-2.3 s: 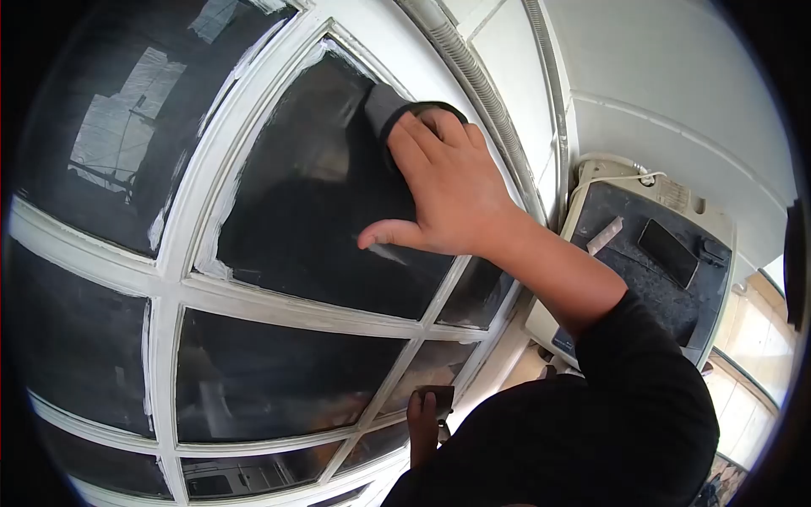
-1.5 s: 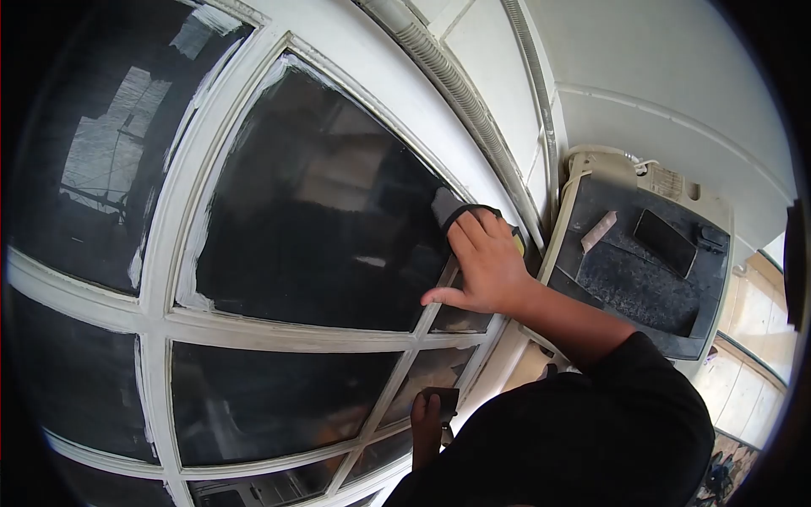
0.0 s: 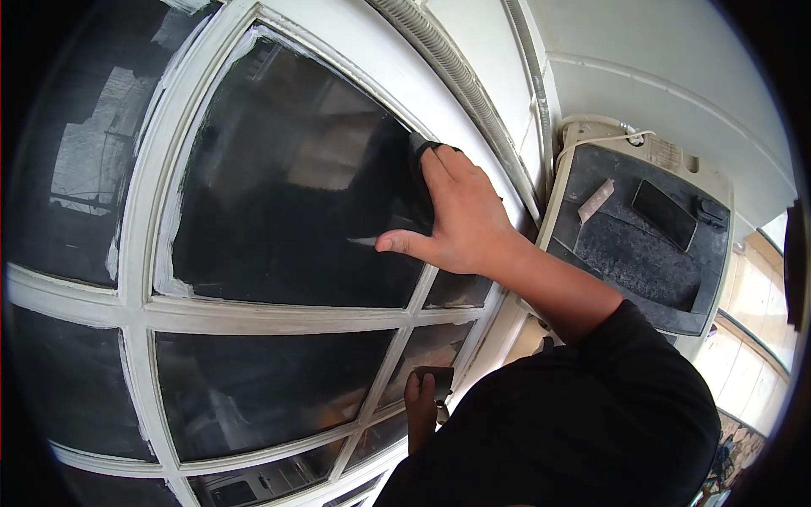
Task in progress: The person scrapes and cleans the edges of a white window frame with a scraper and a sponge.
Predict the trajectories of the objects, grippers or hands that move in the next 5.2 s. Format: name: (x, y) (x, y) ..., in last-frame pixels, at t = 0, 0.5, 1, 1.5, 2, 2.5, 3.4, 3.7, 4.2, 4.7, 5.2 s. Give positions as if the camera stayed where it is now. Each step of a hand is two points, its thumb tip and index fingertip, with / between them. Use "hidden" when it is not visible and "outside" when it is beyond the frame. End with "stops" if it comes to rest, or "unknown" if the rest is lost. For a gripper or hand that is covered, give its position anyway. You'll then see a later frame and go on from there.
gray and yellow cleaning cloth: (426, 156) (419, 157) (437, 166) (428, 157) (433, 160) (453, 150) (475, 177) (481, 185) (474, 185) (466, 181) (466, 180)
flat metal scraper blade: (437, 379) (436, 383) (432, 385) (431, 387) (432, 388) (426, 395) stops
left hand: (429, 375)/(435, 374) (429, 379)/(435, 377) (424, 383)/(429, 384) (424, 383)/(429, 386) (425, 384)/(430, 387) (419, 391)/(423, 390) stops
right hand: (381, 250)/(432, 171) (379, 254)/(427, 175) (400, 247)/(444, 176) (390, 240)/(437, 165) (403, 223)/(447, 174) (447, 160)/(456, 157) (461, 219)/(460, 184) (440, 243)/(449, 179) (449, 241)/(459, 180) (428, 241)/(434, 178) (427, 239)/(436, 172)

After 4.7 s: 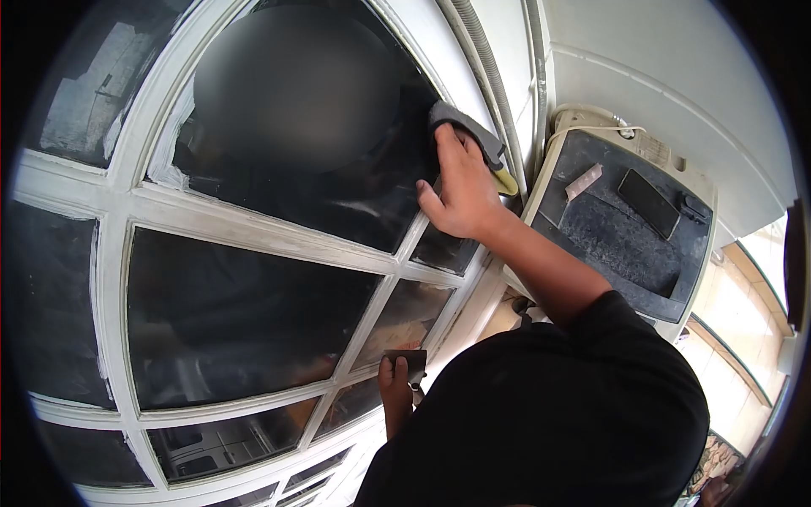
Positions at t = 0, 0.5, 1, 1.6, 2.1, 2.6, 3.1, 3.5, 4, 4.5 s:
gray and yellow cleaning cloth: (469, 132) (470, 129) (460, 103) (467, 233) (455, 337) (487, 277) (475, 187) (431, 104) (438, 115) (435, 111)
flat metal scraper blade: (408, 361) (405, 360) (406, 359) (403, 372) (408, 394) (405, 392) (406, 362) (412, 344) (422, 337) (422, 337)
left hand: (400, 357)/(405, 353) (397, 354)/(403, 352) (399, 356)/(404, 354) (394, 366)/(401, 364) (399, 390)/(404, 387) (397, 388)/(401, 385) (398, 357)/(403, 358) (404, 340)/(409, 341) (413, 334)/(418, 334) (412, 332)/(417, 333)
right hand: (426, 185)/(439, 126) (426, 181)/(442, 119) (404, 144)/(422, 80) (469, 188)/(460, 167) (477, 300)/(478, 281) (447, 203)/(414, 158) (467, 158)/(454, 146) (422, 68)/(449, 67) (442, 97)/(456, 92) (436, 90)/(450, 87)

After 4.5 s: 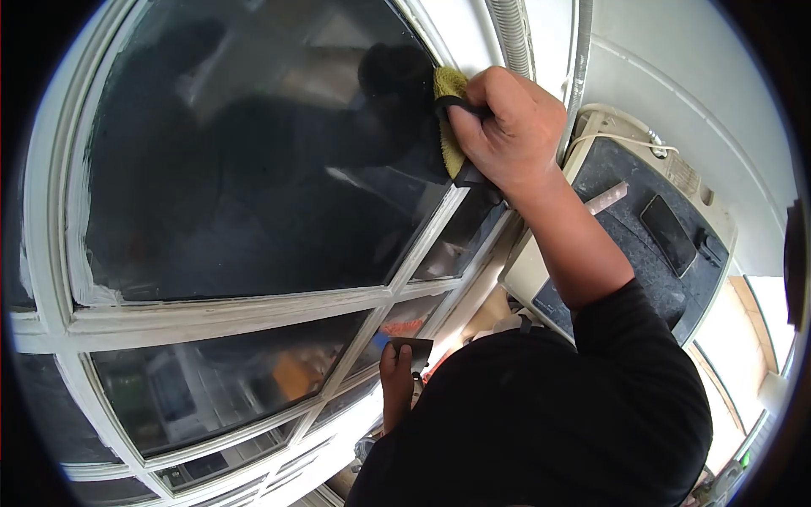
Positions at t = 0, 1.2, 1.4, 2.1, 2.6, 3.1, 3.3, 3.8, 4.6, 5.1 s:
gray and yellow cleaning cloth: (452, 129) (449, 127) (478, 162) (472, 145) (469, 145) (480, 156) (484, 160) (481, 166) (482, 162) (478, 157)
right hand: (455, 97)/(477, 99) (446, 92)/(470, 86) (475, 152)/(490, 150) (467, 145)/(487, 144) (469, 139)/(488, 140) unknown

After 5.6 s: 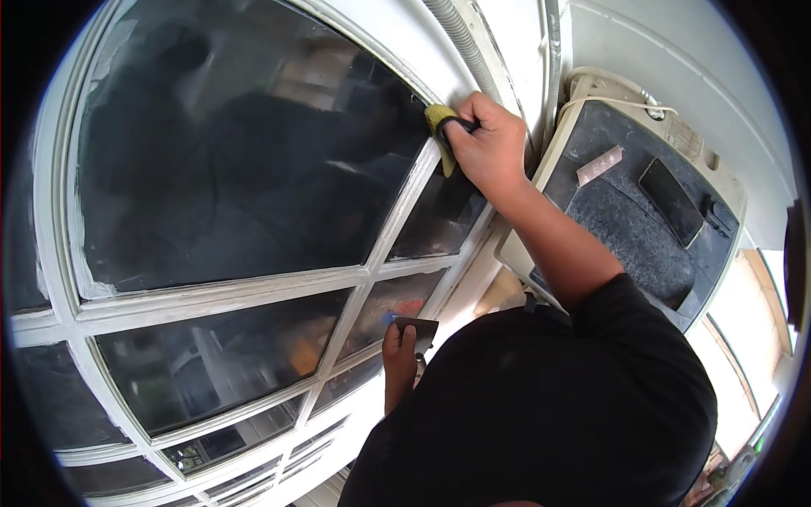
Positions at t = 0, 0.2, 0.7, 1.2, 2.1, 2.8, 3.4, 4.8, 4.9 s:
gray and yellow cleaning cloth: (442, 132) (432, 124) (417, 126) (430, 121) (431, 128) (453, 147) (511, 324) hidden hidden
flat metal scraper blade: (418, 331) (416, 331) (412, 330) (414, 330) (415, 330) (407, 374) (436, 457) (462, 453) (459, 452)
left hand: (408, 325)/(413, 323) (408, 326)/(415, 324) (405, 324)/(410, 323) (406, 323)/(411, 323) (408, 325)/(414, 323) (398, 372)/(403, 367) (429, 457)/(433, 453) (453, 450)/(458, 447) (451, 449)/(456, 445)
right hand: (452, 120)/(471, 124) (442, 107)/(462, 112) (423, 110)/(448, 114) (437, 115)/(451, 120) (435, 121)/(450, 122) (445, 127)/(455, 122) (497, 290)/(502, 270) unknown

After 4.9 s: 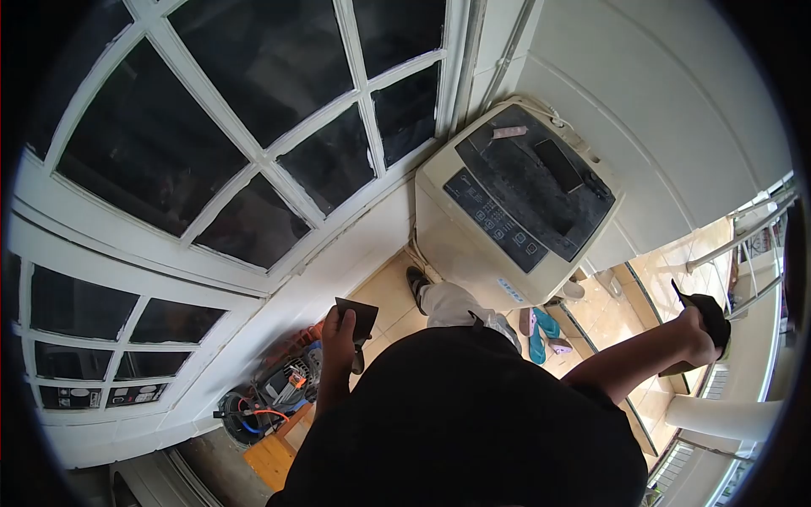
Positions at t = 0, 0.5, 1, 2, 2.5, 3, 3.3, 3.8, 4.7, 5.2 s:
gray and yellow cleaning cloth: (707, 327) (541, 103) (434, 77) (451, 75) (443, 68) (439, 69) (435, 80) (436, 79) (444, 102) (450, 103)
flat metal scraper blade: (357, 318) (315, 264) (324, 224) (312, 213) (316, 222) (312, 223) (313, 220) (312, 218) (318, 204) (318, 202)
left hand: (350, 308)/(355, 309) (307, 255)/(313, 260) (320, 216)/(317, 225) (309, 205)/(309, 211) (311, 213)/(309, 220) (308, 216)/(307, 222) (309, 212)/(308, 218) (308, 210)/(308, 215) (314, 197)/(315, 201) (317, 195)/(316, 200)
right hand: (725, 343)/(727, 331) (579, 89)/(567, 76) (441, 63)/(440, 59) (465, 53)/(459, 54) (449, 40)/(456, 35) (440, 51)/(447, 48) (442, 39)/(445, 41) (444, 31)/(446, 34) (434, 57)/(434, 56) (425, 61)/(423, 57)

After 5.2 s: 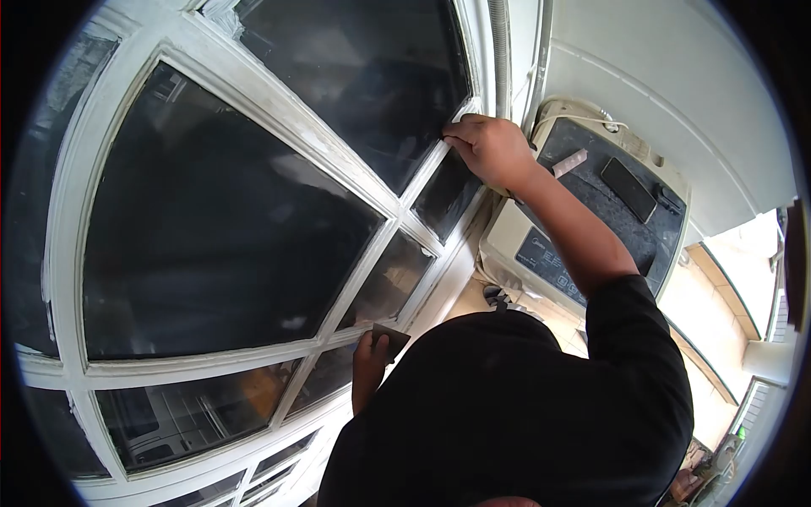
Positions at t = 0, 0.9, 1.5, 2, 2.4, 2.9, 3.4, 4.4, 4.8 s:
gray and yellow cleaning cloth: (513, 188) (503, 165) (484, 100) (482, 102) (479, 147) (482, 151) (483, 148) (499, 183) (462, 192)
flat metal scraper blade: (390, 338) (399, 341) (410, 326) (410, 327) (398, 334) (386, 334) (389, 334) (400, 330) (396, 333)
left hand: (387, 335)/(386, 333) (393, 338)/(393, 337) (404, 323)/(401, 323) (403, 325)/(400, 326) (392, 331)/(391, 332) (382, 334)/(383, 333) (382, 331)/(383, 332) (391, 327)/(392, 327) (388, 330)/(390, 329)
right hand: (459, 131)/(453, 123) (476, 101)/(476, 97) (473, 92)/(476, 84) (469, 94)/(476, 91) (474, 87)/(477, 82) (475, 93)/(485, 95) (473, 84)/(483, 85) (458, 121)/(467, 115) (445, 142)/(457, 136)

